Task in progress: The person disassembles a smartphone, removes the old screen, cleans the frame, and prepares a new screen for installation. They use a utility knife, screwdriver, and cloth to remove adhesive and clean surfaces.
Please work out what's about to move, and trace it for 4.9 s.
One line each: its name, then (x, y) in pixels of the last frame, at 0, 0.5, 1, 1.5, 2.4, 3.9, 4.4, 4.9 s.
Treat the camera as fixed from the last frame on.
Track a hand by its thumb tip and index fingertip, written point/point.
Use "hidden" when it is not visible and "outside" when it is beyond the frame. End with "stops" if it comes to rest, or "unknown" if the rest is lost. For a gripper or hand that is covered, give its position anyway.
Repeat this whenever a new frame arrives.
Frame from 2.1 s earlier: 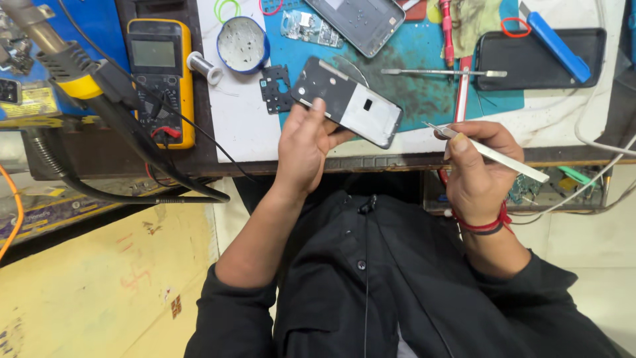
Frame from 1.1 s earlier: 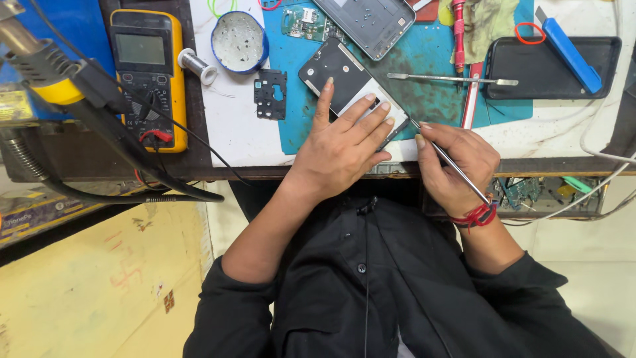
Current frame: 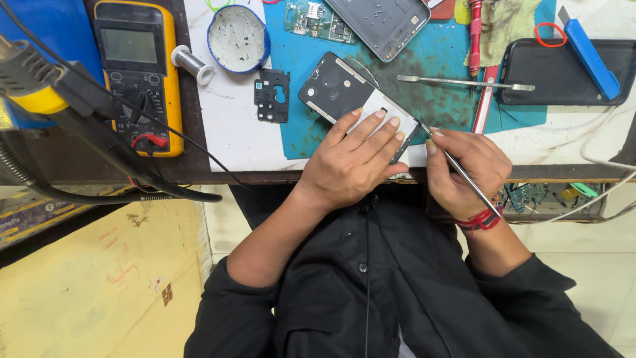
black and silver phone frame: (359, 104) (357, 103) (349, 99) (326, 94) (322, 95) stops
metal tweezers: (461, 171) (459, 167) (431, 120) (379, 70) (374, 73) (369, 62) (370, 65) (367, 71)
left hand: (405, 167)/(399, 135) (404, 166)/(399, 133) (399, 163)/(392, 134) (397, 166)/(392, 133) (395, 165)/(387, 135) stops
right hand: (432, 139)/(436, 136) (427, 135)/(432, 130) (386, 97)/(389, 90) (339, 61)/(341, 52) (333, 61)/(333, 53) (318, 62)/(317, 53) (318, 64)/(317, 55) (314, 67)/(316, 60)

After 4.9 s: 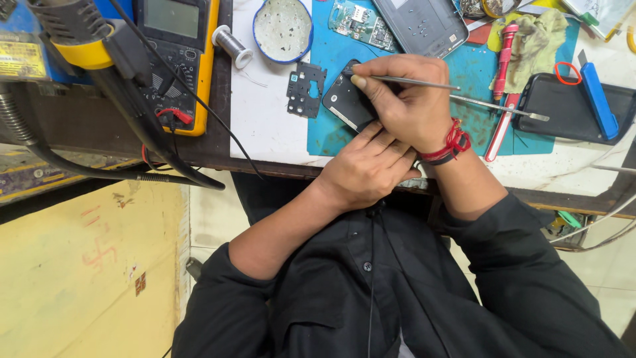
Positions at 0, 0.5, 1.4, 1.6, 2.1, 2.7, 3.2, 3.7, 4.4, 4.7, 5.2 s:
black and silver phone frame: (356, 102) (358, 100) (356, 101) (356, 100) (376, 108) (383, 116) (386, 121) (386, 121) (439, 74) (413, 83) (414, 95)
metal tweezers: (409, 82) (422, 64) (413, 79) (413, 86) (469, 127) (523, 150) (560, 154) (570, 132) (583, 104) (589, 93) (589, 93)
pale green cloth: (538, 46) (538, 46) (538, 46) (538, 46) (538, 46) (538, 46) (538, 46) (538, 46) (592, 102) (494, 151) (420, 164)
left hand: (416, 173)/(413, 143) (416, 173)/(412, 145) (417, 173)/(411, 146) (419, 172)/(412, 147) (416, 173)/(415, 143) (422, 183)/(420, 147) (395, 200)/(389, 191) (392, 183)/(400, 151) (455, 41)/(440, 51) (421, 25)/(435, 44) (406, 62)/(417, 63)
right hand: (359, 70)/(362, 64) (370, 59)/(371, 51) (368, 64)/(371, 58) (372, 67)/(374, 62) (424, 109)/(428, 108) (469, 145)/(469, 137) (506, 161)/(495, 161) (550, 95)/(563, 91) outside/(634, 97) (512, 123)/(510, 121) (392, 157)/(426, 137)

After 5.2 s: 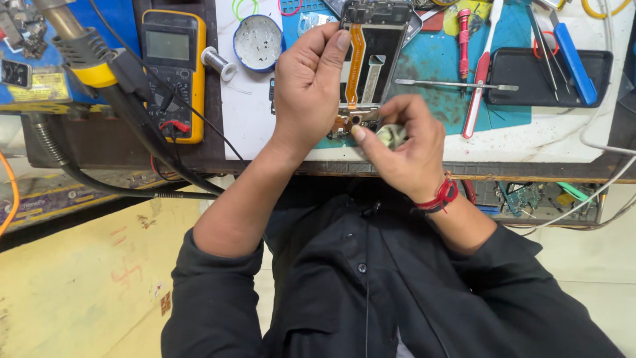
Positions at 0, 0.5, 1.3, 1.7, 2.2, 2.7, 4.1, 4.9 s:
black and silver phone frame: (368, 70) (359, 77) (350, 77) (342, 51) (359, 118) (348, 111) (324, 104) (337, 106)
pale green cloth: (389, 136) (388, 129) (392, 120) (408, 104) (479, 96) hidden (332, 82) (386, 143)
left hand: (343, 34)/(357, 37) (329, 44)/(350, 45) (346, 122)/(351, 106) (345, 103)/(342, 79) (336, 114)/(342, 97) (376, 174)/(366, 132) (377, 161)/(366, 132) (375, 159)/(364, 128)
right hand: (358, 130)/(387, 108) (360, 123)/(371, 92) (363, 119)/(366, 89) (407, 94)/(403, 80) (490, 89)/(500, 60) (418, 122)/(407, 108) (336, 78)/(348, 79) (383, 125)/(391, 125)

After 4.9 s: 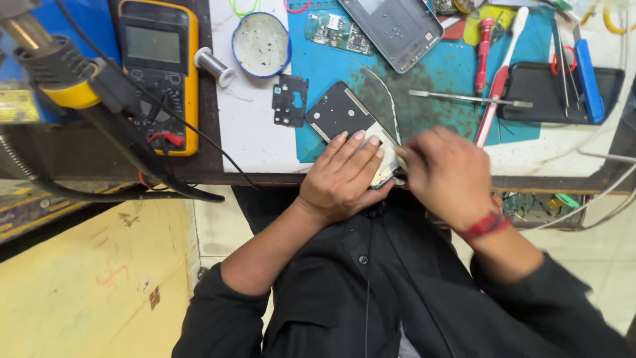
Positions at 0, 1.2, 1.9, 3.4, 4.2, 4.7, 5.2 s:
black and silver phone frame: (352, 124) (333, 123) (331, 120) (328, 102) (340, 90) (340, 89) (327, 114)
pale green cloth: (401, 164) (337, 103) (334, 96) (309, 121) hidden hidden (326, 147)
left hand: (389, 180)/(380, 150) (390, 181)/(382, 150) (390, 181)/(382, 150) (385, 189)/(375, 160) (385, 189)/(379, 159) (387, 190)/(378, 164) (390, 187)/(379, 158)
right hand: (400, 147)/(408, 148) (337, 96)/(346, 95) (336, 90)/(345, 89) (314, 121)/(320, 118) (306, 124)/(315, 124) (306, 124)/(315, 123) (336, 140)/(335, 135)

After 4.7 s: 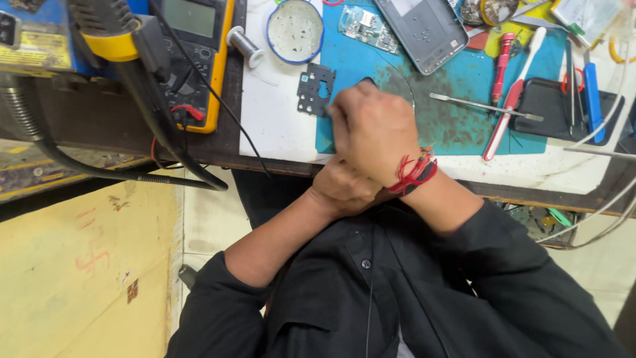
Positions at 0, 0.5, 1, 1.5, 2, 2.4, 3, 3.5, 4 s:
black and silver phone frame: (367, 83) (352, 105) (379, 115) (411, 121) (416, 124) (405, 112) (416, 121) (420, 121) (425, 119)
pale green cloth: hidden (349, 134) (355, 129) (340, 138) (343, 140) (382, 153) (509, 136) (449, 103) (441, 145)
left hand: (403, 185)/(396, 158) (406, 182)/(399, 153) (367, 96)/(362, 67) (357, 85)/(377, 51) (367, 104)/(390, 87) (366, 114)/(393, 85) (404, 128)/(415, 78) (415, 155)/(426, 94) (415, 154)/(426, 89)
right hand: (335, 110)/(343, 110) (362, 128)/(361, 124) (360, 133)/(369, 129) (349, 138)/(347, 131) (353, 148)/(353, 139) (397, 153)/(382, 141) (498, 133)/(503, 129) (458, 106)/(465, 113) (454, 119)/(463, 126)

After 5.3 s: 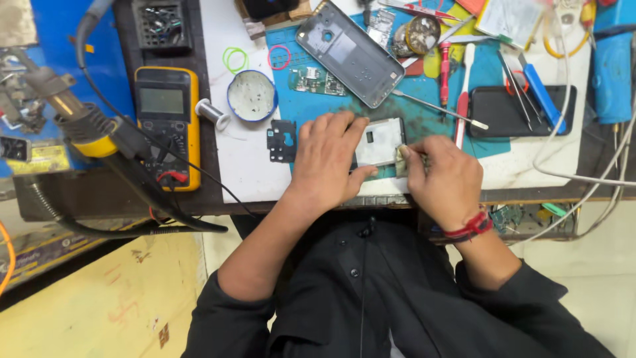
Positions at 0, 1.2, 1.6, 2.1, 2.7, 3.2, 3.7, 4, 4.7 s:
black and silver phone frame: (372, 143) (372, 144) (350, 157) (348, 203) (360, 204) (361, 174) (358, 179) (357, 179) (365, 181)
pale green cloth: (401, 161) (444, 134) (478, 52) stops
blue utility knife: (544, 96) (544, 96) (544, 96) (532, 73) (536, 83) (370, 143) hidden hidden hidden
left hand: (372, 173)/(364, 120) (374, 174)/(366, 115) (371, 186)/(346, 137) (344, 183)/(360, 171) (367, 193)/(368, 168) (317, 136)/(373, 134) (325, 136)/(365, 129) (325, 136)/(365, 129) (330, 137)/(372, 135)
right hand: (403, 139)/(412, 142) (472, 131)/(472, 123) (488, 103)/(504, 114) (545, 90)/(550, 77) (531, 99)/(535, 77) (366, 145)/(363, 134) (340, 133)/(341, 125) (340, 134)/(340, 125) (347, 140)/(344, 132)

